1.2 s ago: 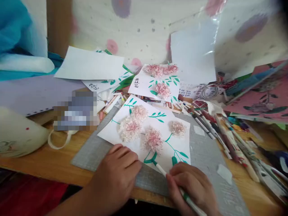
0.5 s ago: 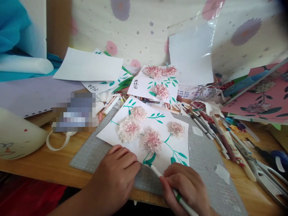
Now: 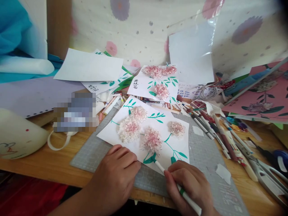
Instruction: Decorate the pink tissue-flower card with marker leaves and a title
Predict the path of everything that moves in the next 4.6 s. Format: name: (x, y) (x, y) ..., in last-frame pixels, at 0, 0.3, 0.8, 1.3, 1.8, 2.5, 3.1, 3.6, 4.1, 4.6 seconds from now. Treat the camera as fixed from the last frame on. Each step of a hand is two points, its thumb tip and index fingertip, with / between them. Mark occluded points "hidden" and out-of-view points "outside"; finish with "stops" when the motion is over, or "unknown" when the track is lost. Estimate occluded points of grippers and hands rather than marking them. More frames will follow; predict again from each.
green marker with white barrel: (179, 188) (176, 186) (173, 188) (187, 185) (189, 179) (178, 166) (178, 167) (181, 169) (182, 169) (180, 167)
left hand: (132, 165)/(143, 170) (132, 166)/(143, 170) (132, 166)/(142, 170) (136, 154)/(144, 161) (145, 151)/(150, 153) (144, 145)/(156, 147) stops
right hand: (167, 172)/(169, 186) (164, 173)/(167, 185) (164, 174)/(165, 188) (177, 171)/(182, 188) (178, 164)/(183, 180) (169, 158)/(173, 169) (168, 158)/(173, 168) (170, 160)/(175, 172) (172, 158)/(177, 171) (170, 158)/(174, 169)

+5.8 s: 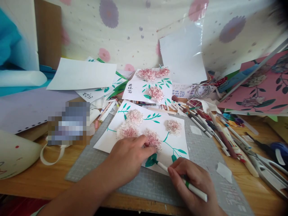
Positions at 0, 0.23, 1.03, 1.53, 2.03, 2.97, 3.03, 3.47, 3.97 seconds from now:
green marker with white barrel: (182, 180) (182, 176) (182, 182) (181, 177) (181, 172) (175, 185) (175, 186) (193, 177) (210, 173)
left hand: (140, 153)/(154, 152) (141, 153)/(154, 152) (141, 153)/(154, 152) (142, 151)/(153, 150) (142, 151)/(154, 150) (129, 172)/(142, 174) (129, 172)/(142, 174) (127, 172)/(141, 174) (132, 183)/(142, 170)
right hand: (171, 165)/(176, 180) (171, 165)/(177, 180) (171, 167)/(179, 183) (171, 166)/(178, 181) (171, 165)/(176, 178) (163, 175)/(169, 189) (163, 176)/(170, 191) (184, 168)/(188, 181) (198, 170)/(189, 158)

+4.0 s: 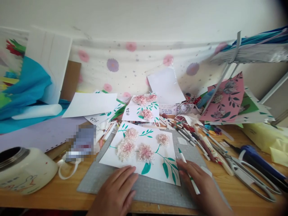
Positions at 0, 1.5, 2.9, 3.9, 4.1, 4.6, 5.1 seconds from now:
green marker with white barrel: (189, 172) (172, 187) (195, 168) (201, 187) (193, 199) (198, 162) (194, 161)
white card with four pink tissue flowers: (142, 150) (149, 164) (149, 163) (146, 162) (145, 160) stops
left hand: (132, 187)/(139, 175) (127, 162)/(130, 153) (133, 196)/(139, 201) (145, 207)/(154, 203) (136, 200)/(146, 199) (133, 198)/(144, 197) (168, 197)/(172, 174)
right hand: (181, 171)/(174, 163) outside/(168, 203) (183, 162)/(182, 154) (183, 182)/(188, 187) (180, 198)/(177, 196) (185, 159)/(188, 163) (186, 156)/(184, 159)

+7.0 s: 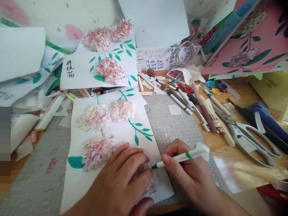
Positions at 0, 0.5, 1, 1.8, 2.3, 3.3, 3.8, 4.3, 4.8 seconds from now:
green marker with white barrel: (181, 158) (186, 155) (183, 163) (184, 166) (193, 172) (184, 168) (182, 169) (184, 166) (183, 161)
left hand: (151, 192)/(154, 176) (149, 190)/(154, 176) (146, 188)/(153, 178) (144, 187)/(153, 178) (144, 187)/(153, 180) (149, 189)/(154, 177) (146, 187)/(153, 178) (144, 186)/(154, 178) (147, 188)/(153, 178)
right hand: (163, 154)/(166, 167) (166, 149)/(166, 158) (161, 156)/(163, 163) (163, 155)/(165, 164) (169, 163)/(171, 176) (162, 162)/(163, 170) (159, 162)/(161, 172) (162, 160)/(163, 171) (164, 155)/(165, 165)

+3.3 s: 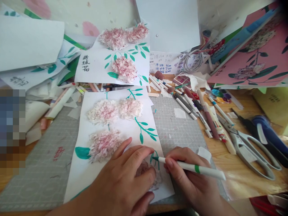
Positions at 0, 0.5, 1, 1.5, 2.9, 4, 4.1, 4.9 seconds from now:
green marker with white barrel: (189, 167) (187, 169) (188, 166) (188, 161) (191, 160) (189, 161) (189, 165) (189, 165)
left hand: (153, 185)/(157, 175) (149, 182)/(156, 175) (147, 182)/(157, 175) (151, 184)/(157, 175) (154, 187)/(156, 175) (150, 183)/(157, 176) (149, 181)/(156, 175) (147, 181)/(157, 176)
right hand: (167, 160)/(167, 168) (164, 160)/(165, 169) (167, 159)/(168, 169) (169, 154)/(169, 164) (170, 152)/(171, 163) (169, 155)/(170, 166) (168, 157)/(169, 167) (168, 158)/(169, 169)

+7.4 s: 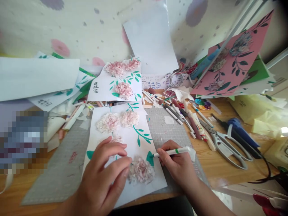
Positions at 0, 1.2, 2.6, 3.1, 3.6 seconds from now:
green marker with white barrel: (172, 152) (187, 163) (180, 214) (172, 206) (165, 210)
left hand: (120, 165)/(131, 162) (81, 214)/(87, 208) (137, 168)/(147, 162) (137, 165)/(144, 161) (139, 165)/(143, 161)
right hand: (158, 149)/(160, 158) (177, 153)/(172, 142) (161, 197)/(164, 209) (156, 188)/(159, 198) (150, 194)/(152, 203)

